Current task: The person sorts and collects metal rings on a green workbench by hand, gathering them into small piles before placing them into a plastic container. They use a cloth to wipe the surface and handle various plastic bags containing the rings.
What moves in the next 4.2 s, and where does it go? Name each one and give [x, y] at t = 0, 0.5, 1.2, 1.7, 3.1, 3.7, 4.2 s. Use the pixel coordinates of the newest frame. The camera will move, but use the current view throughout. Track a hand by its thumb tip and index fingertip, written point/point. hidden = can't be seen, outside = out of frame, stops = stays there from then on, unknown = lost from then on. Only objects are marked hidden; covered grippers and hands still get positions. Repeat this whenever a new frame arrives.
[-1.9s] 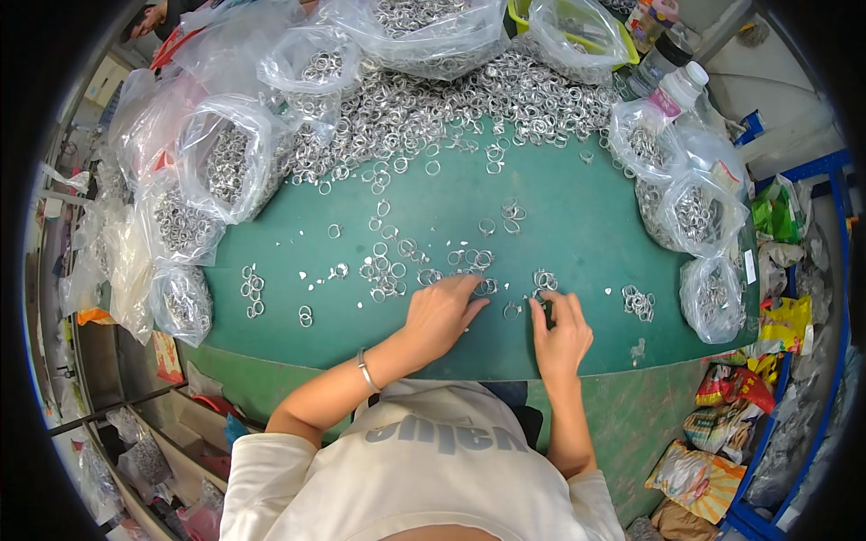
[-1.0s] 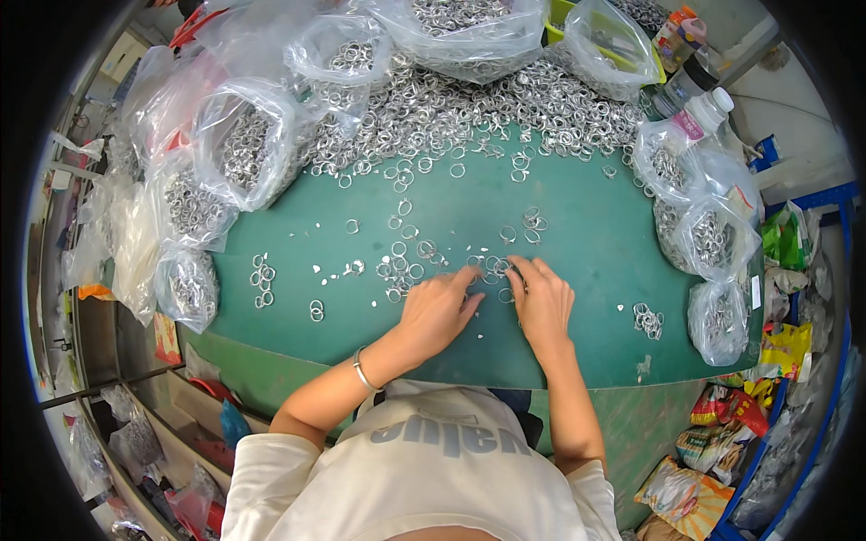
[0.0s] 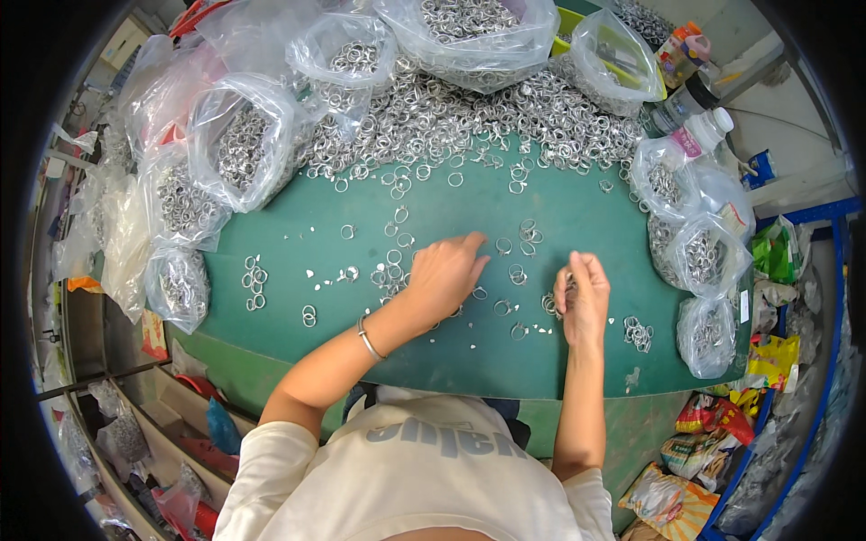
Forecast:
small bunch of silver rings: hidden hidden hidden hidden [391, 294] [404, 305] [413, 300]
left hand: [485, 260]/[483, 241] [478, 332]/[484, 311] [416, 322]/[413, 305] [410, 318]/[406, 300] [376, 294]/[394, 292] [392, 302]/[400, 302] [398, 307]/[397, 284]
right hand: [578, 252]/[569, 265] [540, 274]/[542, 274] [477, 301]/[483, 295] [451, 278]/[456, 270] [438, 288]/[434, 288] [391, 51]/[398, 38] [423, 265]/[402, 278]

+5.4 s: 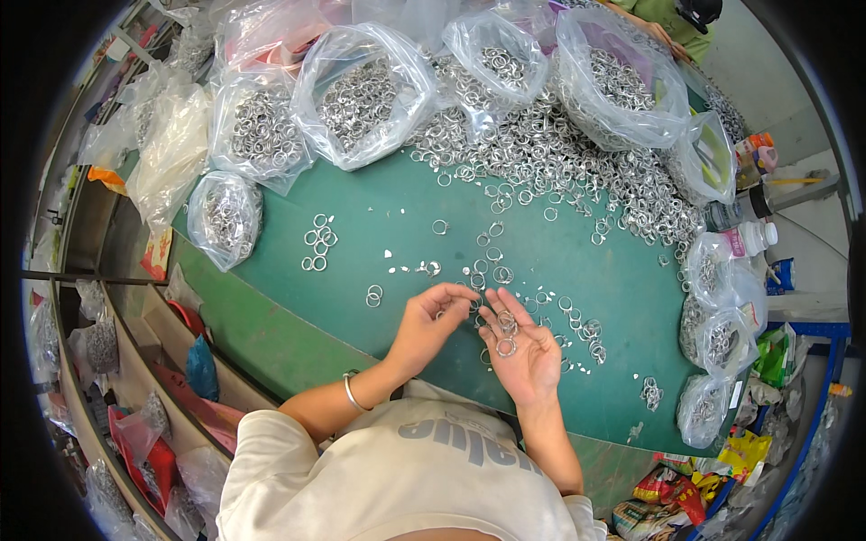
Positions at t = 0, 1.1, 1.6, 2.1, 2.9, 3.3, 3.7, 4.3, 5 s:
silver metal ring: hidden hidden hidden hidden [519, 350] [535, 361] [530, 365] [533, 329] [548, 224]
small bunch of silver rings: [505, 331] [523, 340] hidden hidden hidden hidden hidden hidden hidden
left hand: [466, 308]/[473, 296] [492, 277]/[489, 269] [497, 289]/[497, 284] [540, 357]/[545, 350] [514, 335]/[544, 309] [528, 371]/[562, 320] [534, 373]/[561, 333] [529, 328]/[539, 317] [543, 232]/[551, 213]
right hand: [531, 324]/[502, 289] [531, 307]/[517, 299] [484, 376]/[495, 361] [553, 360]/[547, 352] [616, 376]/[606, 368] [602, 384]/[593, 375] [534, 364]/[541, 361] [556, 349]/[555, 346] [562, 349]/[548, 347]

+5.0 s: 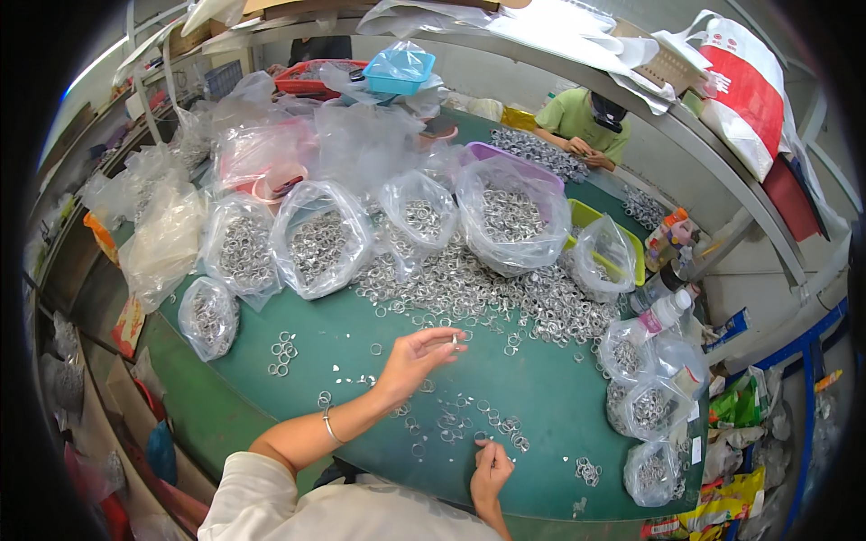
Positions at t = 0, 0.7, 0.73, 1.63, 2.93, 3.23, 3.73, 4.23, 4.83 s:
silver metal ring: [455, 341] [422, 209] [422, 209] hidden hidden hidden hidden hidden hidden
silver metal ring: hidden hidden hidden hidden [420, 409] [411, 397] [412, 351] [407, 308] hidden
left hand: [450, 347]/[459, 332] [427, 223]/[432, 198] [424, 216]/[430, 193] [392, 367]/[399, 355] [417, 418]/[423, 399] [411, 410]/[415, 391] [412, 365]/[413, 344] [406, 321]/[406, 302] [435, 241]/[432, 204]
right hand: [488, 444]/[477, 444] [483, 446]/[479, 446] [482, 447]/[478, 447] [446, 364]/[437, 350] [432, 406]/[417, 413] [446, 418]/[435, 424] [440, 434]/[432, 440] [443, 435]/[433, 441] [464, 429]/[445, 432]

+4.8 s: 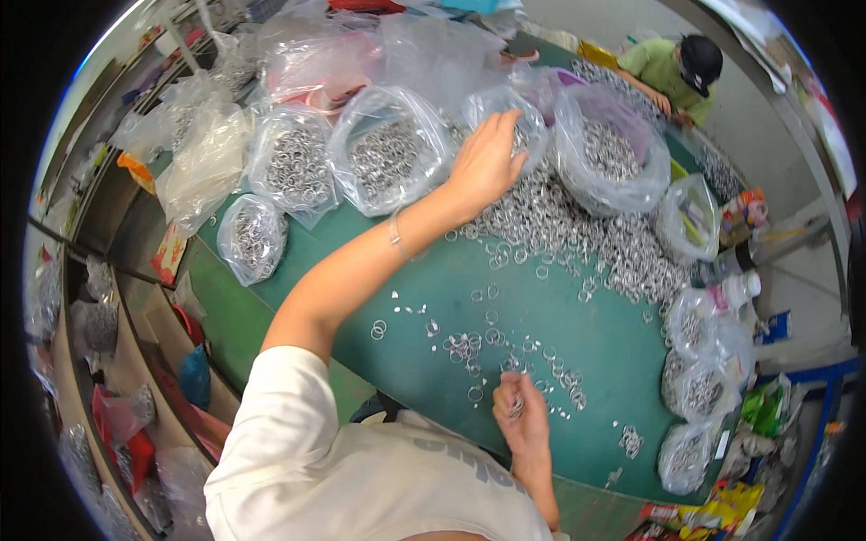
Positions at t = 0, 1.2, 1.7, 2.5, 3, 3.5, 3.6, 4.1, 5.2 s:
left hand: [519, 162]/[520, 121] [426, 309]/[440, 299] [229, 224]/[238, 221] [463, 397]/[481, 374] [476, 320]/[498, 308] [460, 386]/[475, 368] [466, 394]/[481, 372] [469, 392]/[479, 379] [471, 381]/[476, 375]
right hand: [524, 376]/[504, 378] [536, 387]/[525, 387] [545, 386]/[536, 383] [515, 414]/[551, 374] [520, 399]/[534, 382] [509, 405]/[522, 385] [507, 404]/[519, 387] [505, 408]/[513, 395] [482, 389]/[488, 381]

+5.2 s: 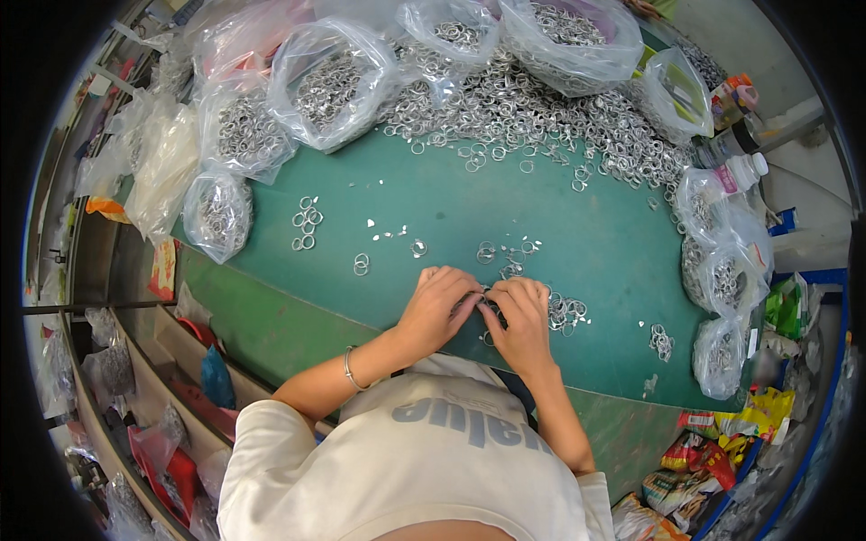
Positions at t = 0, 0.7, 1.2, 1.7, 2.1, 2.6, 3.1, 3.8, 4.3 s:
left hand: [474, 299]/[478, 290] [476, 278]/[491, 251] [484, 295]/[500, 276] [498, 271]/[504, 263] [506, 292]/[514, 278] [503, 326]/[522, 295] [485, 332]/[507, 306] [531, 308]/[547, 290] [546, 315]/[554, 306]
right hand: [488, 306]/[492, 295] [661, 340]/[664, 339] [531, 291]/[536, 282] [534, 291]/[541, 284] [542, 259]/[546, 247] [569, 309]/[574, 295] [538, 322]/[549, 296] [571, 327]/[581, 309] [567, 324]/[578, 318]

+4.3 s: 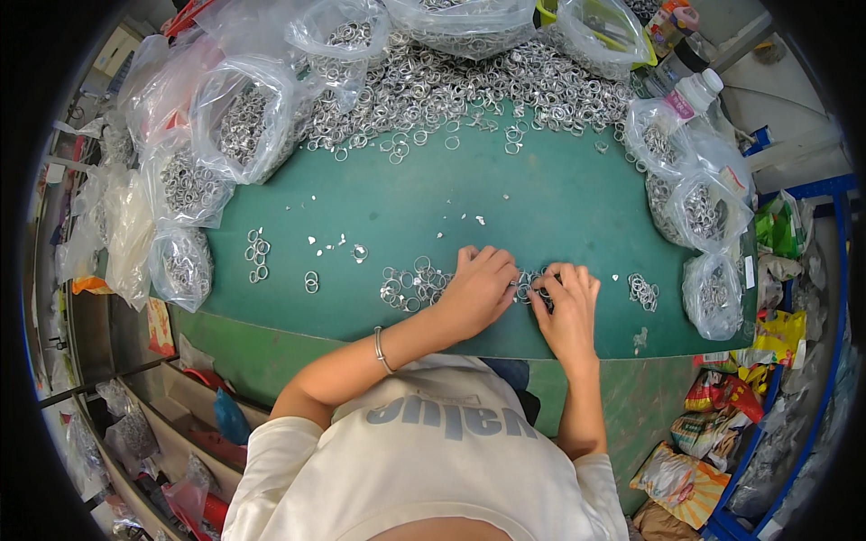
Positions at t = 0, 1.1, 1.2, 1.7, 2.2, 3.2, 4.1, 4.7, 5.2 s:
silver metal ring: hidden [534, 281] [538, 275] [502, 255] [452, 232] [356, 193] hidden hidden hidden
small bunch of silver rings: [533, 288] hidden hidden hidden hidden [543, 290] [543, 290] [539, 293] [588, 310]
small bunch of silver rings: hidden hidden hidden hidden hidden hidden [485, 280] [481, 265] [477, 252]
left hand: [508, 289]/[514, 279] [490, 287]/[508, 275] [493, 288]/[515, 273] [491, 250]/[496, 242] [446, 231]/[453, 225] [357, 196]/[362, 192] [308, 254]/[305, 235] [490, 292]/[505, 269] [482, 261]/[489, 239]
right hand: [533, 294]/[542, 286] [535, 281]/[535, 268] [540, 279]/[540, 265] [516, 283]/[521, 264] [536, 279]/[533, 273] [550, 270]/[546, 264] [536, 317]/[552, 273] [530, 291]/[544, 284] [561, 298]/[565, 294]

